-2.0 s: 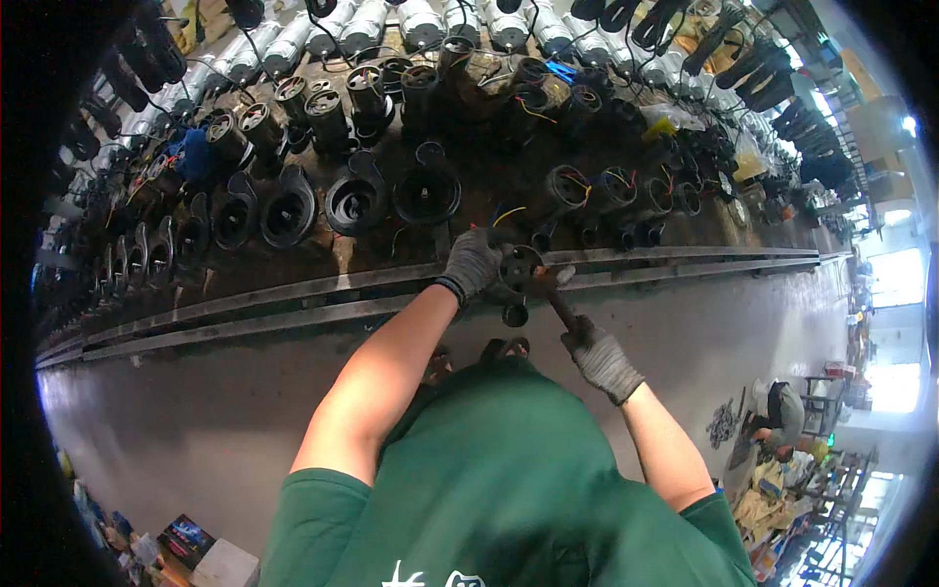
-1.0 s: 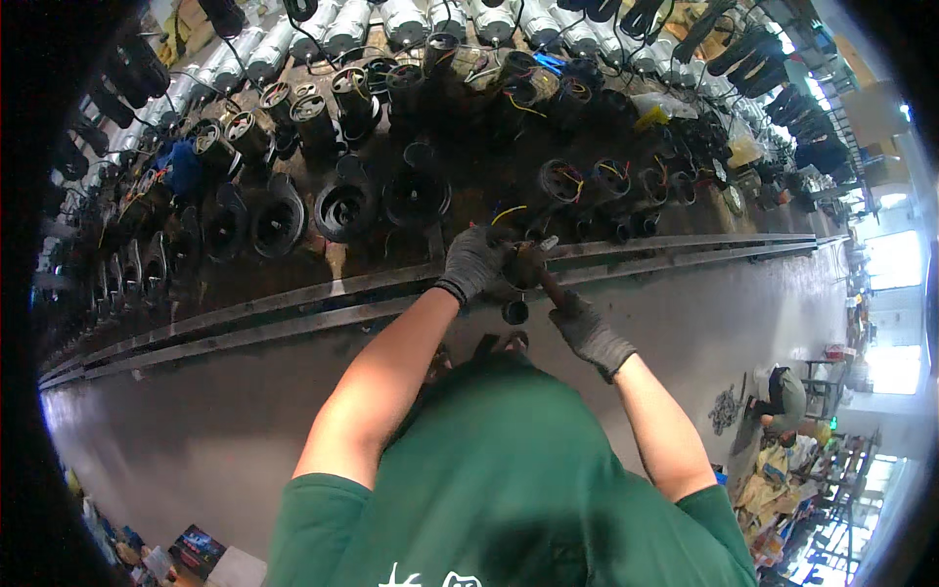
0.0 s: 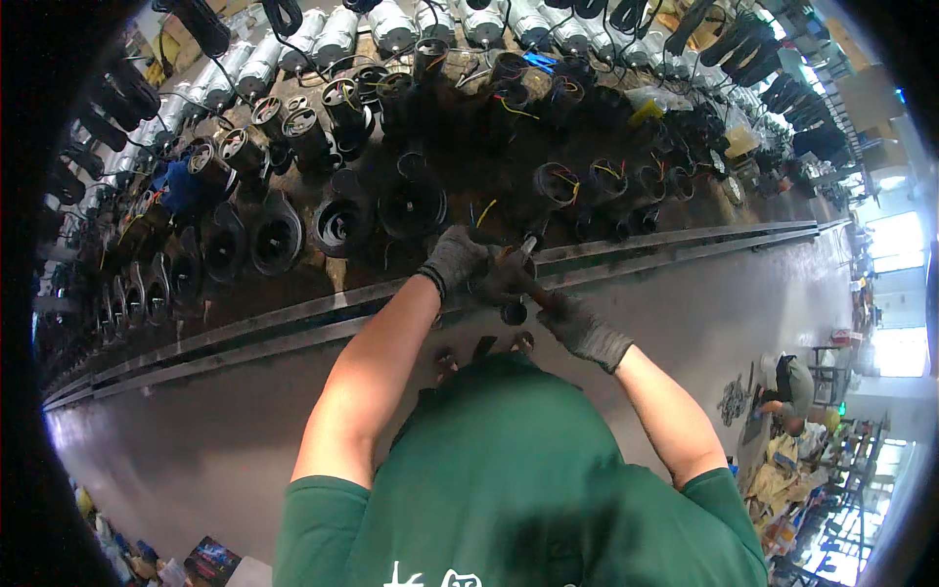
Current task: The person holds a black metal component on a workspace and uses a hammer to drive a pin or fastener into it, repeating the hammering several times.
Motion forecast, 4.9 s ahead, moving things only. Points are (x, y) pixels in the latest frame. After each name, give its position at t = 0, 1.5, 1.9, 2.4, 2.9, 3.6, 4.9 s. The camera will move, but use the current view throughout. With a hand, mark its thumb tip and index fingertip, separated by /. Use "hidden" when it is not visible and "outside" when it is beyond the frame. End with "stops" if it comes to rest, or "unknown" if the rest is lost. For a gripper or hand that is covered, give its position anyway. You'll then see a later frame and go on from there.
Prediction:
hammer: (524, 276) (524, 292) (571, 310) (623, 391) (630, 392) (609, 388) hidden
black pump housing with wires: (502, 276) (489, 279) (494, 284) (501, 273) (462, 276) (474, 239) hidden
left hand: (497, 249)/(490, 244) (466, 265)/(471, 253) (472, 246)/(465, 237) (490, 276)/(483, 248) (490, 338)/(489, 316) (507, 301)/(492, 294) (494, 218)/(500, 151)
right hand: (539, 318)/(535, 298) (542, 314)/(544, 313) (587, 334)/(583, 316) (626, 406)/(629, 408) (632, 405)/(633, 413) (609, 410)/(610, 414) (595, 419)/(595, 424)

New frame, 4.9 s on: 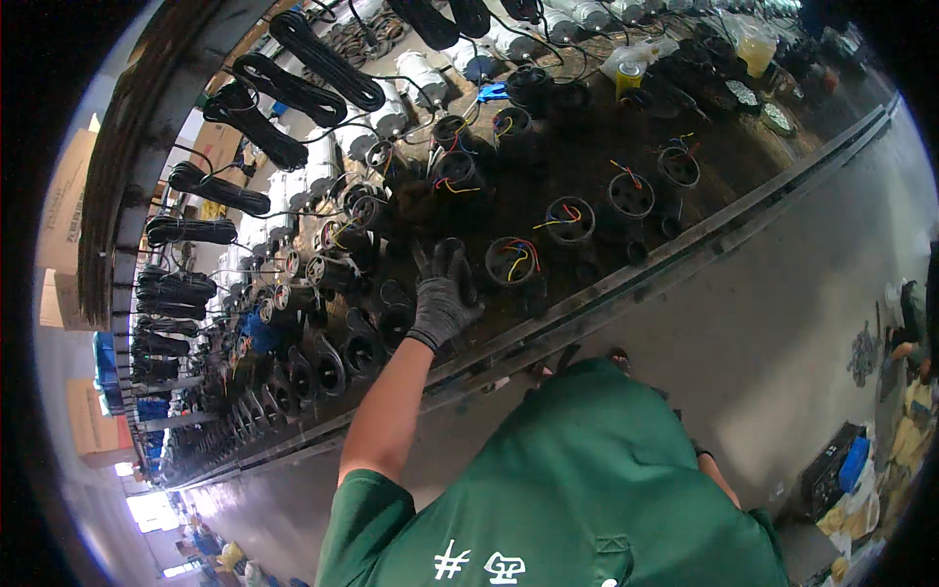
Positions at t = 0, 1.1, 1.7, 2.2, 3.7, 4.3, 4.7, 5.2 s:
hammer: hidden hidden hidden (708, 386) (619, 327) (561, 323) (551, 304) (551, 306)
black pump housing with wires: (515, 269) (508, 265) (541, 316) (541, 324) (547, 325) (542, 331) stops
left hand: (481, 303)/(457, 243) (546, 318)/(535, 304) (580, 353)/(574, 340) (590, 350)/(587, 336) (527, 309)/(517, 294) (520, 319)/(513, 308) stops
right hand: (679, 440)/(680, 446) (709, 421)/(710, 428) (712, 418)/(713, 426) (713, 409)/(714, 416) (656, 355)/(643, 337) (596, 346)/(584, 327) (592, 338)/(575, 312) (589, 337)/(586, 318)

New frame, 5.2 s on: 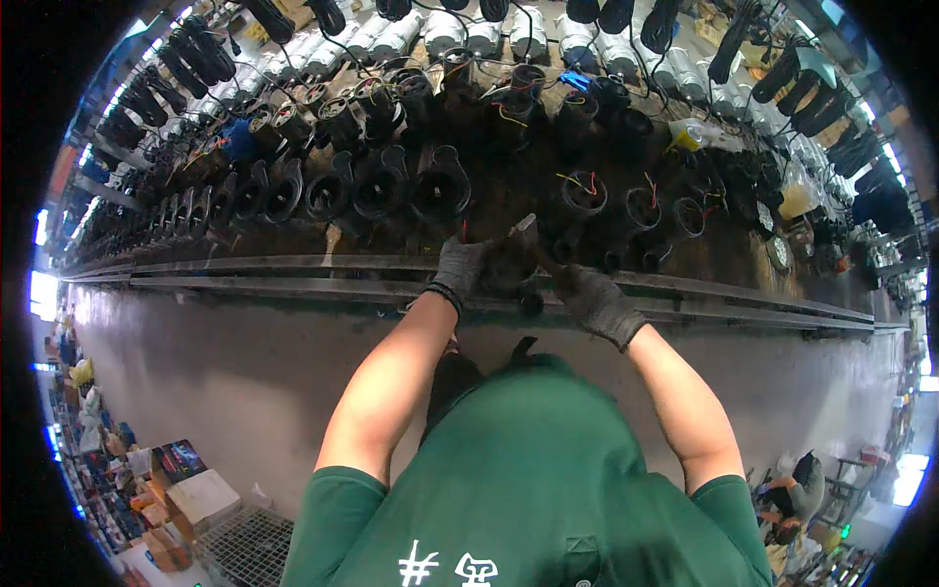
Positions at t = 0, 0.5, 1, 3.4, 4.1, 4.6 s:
hammer: (530, 247) (526, 263) (532, 262) (569, 192) (540, 286) (545, 211)
right hand: (547, 291)/(551, 277) (551, 309)/(546, 285) (552, 306)/(556, 274) (574, 269)/(576, 243) (570, 329)/(568, 316) (567, 288)/(568, 266)

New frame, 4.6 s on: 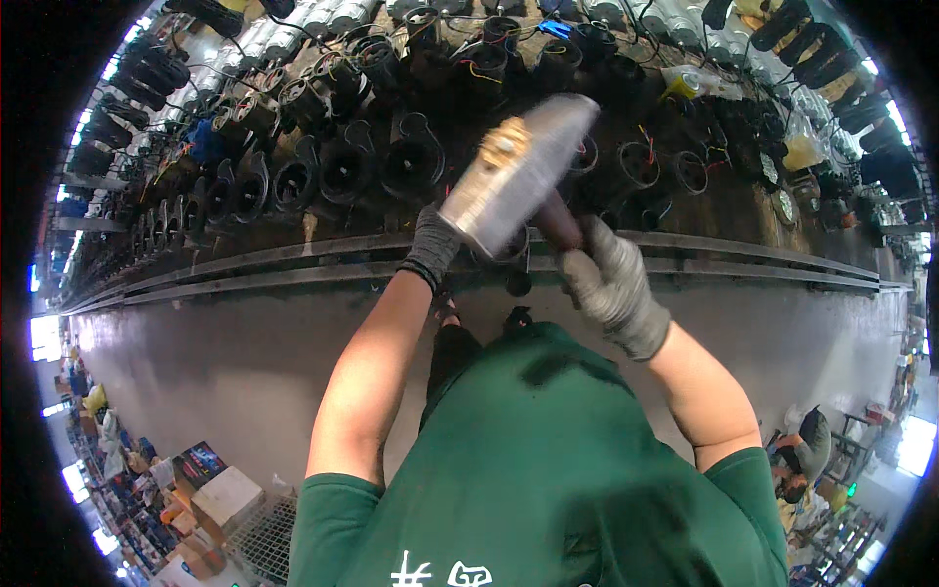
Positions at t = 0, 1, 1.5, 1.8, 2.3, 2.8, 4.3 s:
hammer: (525, 179) (516, 247) (527, 243) (519, 238) (512, 230) (627, 313) (587, 433)
black pump housing with wires: (505, 251) (499, 246) (495, 243) (495, 243) (490, 240) (494, 235) (500, 205)
left hand: (469, 204)/(469, 194) (477, 211)/(472, 200) (473, 212)/(470, 207) (471, 216)/(471, 203) (471, 198)/(470, 188) (474, 187)/(470, 173) (492, 247)/(491, 232)
right hand: (557, 266)/(557, 238) (540, 289)/(545, 267) (563, 287)/(558, 272) (551, 277)/(545, 245) (535, 304)/(543, 250) (620, 347)/(626, 343) (572, 454)/(570, 462)

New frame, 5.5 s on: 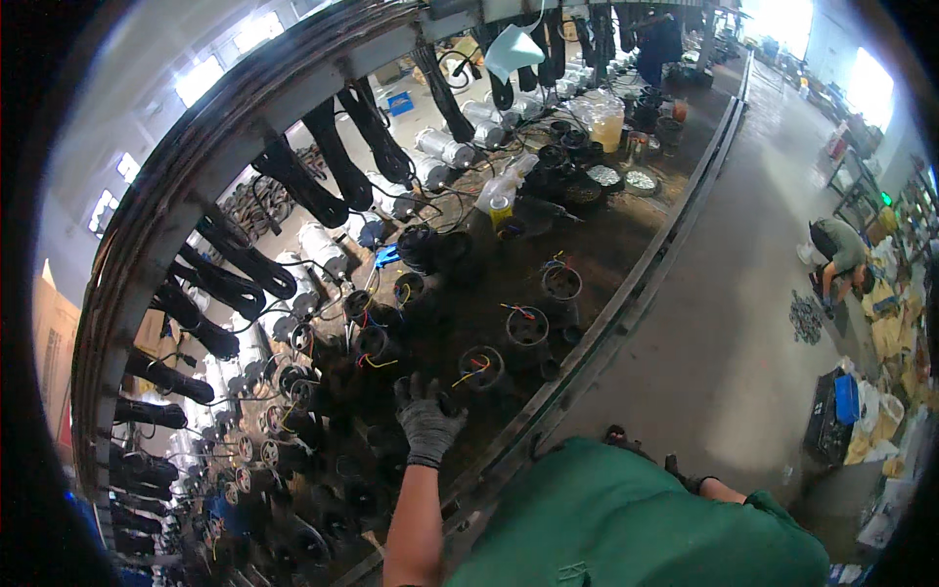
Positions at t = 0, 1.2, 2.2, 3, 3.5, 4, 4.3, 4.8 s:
hammer: (673, 467) (692, 370) (694, 379) (692, 378) (681, 378) (685, 382) (691, 389) (649, 370)
black pump housing with wires: (484, 373) (484, 373) (539, 400) (589, 386) (583, 391) (584, 387) (578, 395) (554, 421)
left hand: (462, 412)/(435, 380) (515, 418)/(501, 419) (564, 430)/(554, 428) (577, 431)/(551, 424) (552, 419)/(515, 396) (550, 422)/(514, 398) (544, 421)/(511, 400) (507, 408)/(503, 405)
right hand: (680, 492)/(684, 494) (707, 385)/(710, 385) (712, 393)/(717, 394) (709, 390)/(715, 388) (694, 386)/(701, 390) (706, 393)/(710, 393) (712, 397)/(714, 394) (678, 385)/(679, 377)

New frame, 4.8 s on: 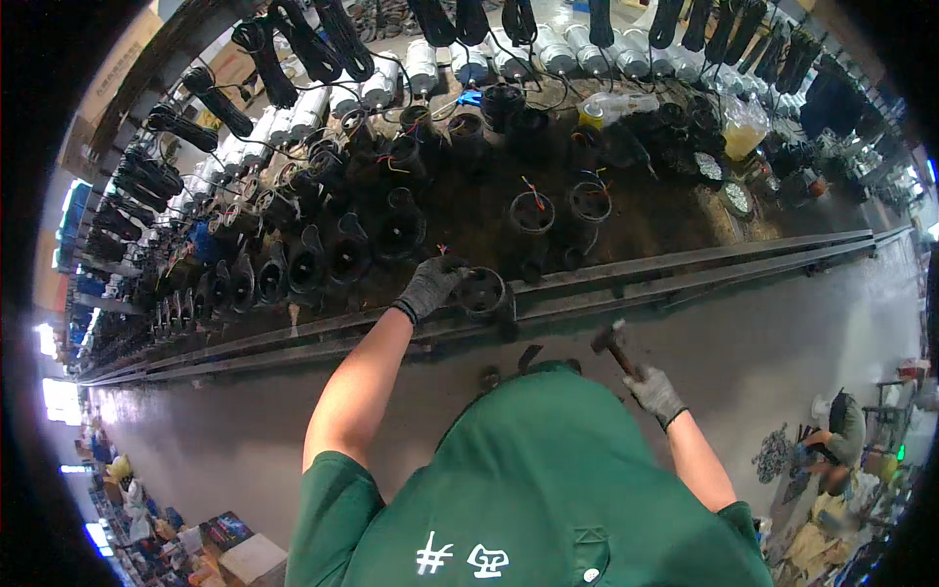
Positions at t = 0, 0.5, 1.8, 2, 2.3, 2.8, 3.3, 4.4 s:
hammer: (613, 345) (507, 287) (508, 295) (529, 248) (515, 288) (522, 298) (511, 301) (510, 305)
black pump housing with wires: (481, 295) (485, 298) (496, 296) (498, 296) (497, 298) (498, 298) (508, 297) (499, 302)
left hand: (467, 271)/(468, 268) (475, 272)/(479, 265) (486, 273)/(485, 264) (485, 270)/(485, 266) (479, 272)/(480, 263) (487, 273)/(482, 267) (496, 267)/(499, 263) (492, 273)/(491, 266)
right hand: (625, 380)/(633, 375) (524, 330)/(524, 315) (523, 340)/(532, 325) (533, 321)/(545, 312) (531, 340)/(534, 322) (531, 343)/(544, 331) (525, 333)/(536, 337) (521, 337)/(530, 328)

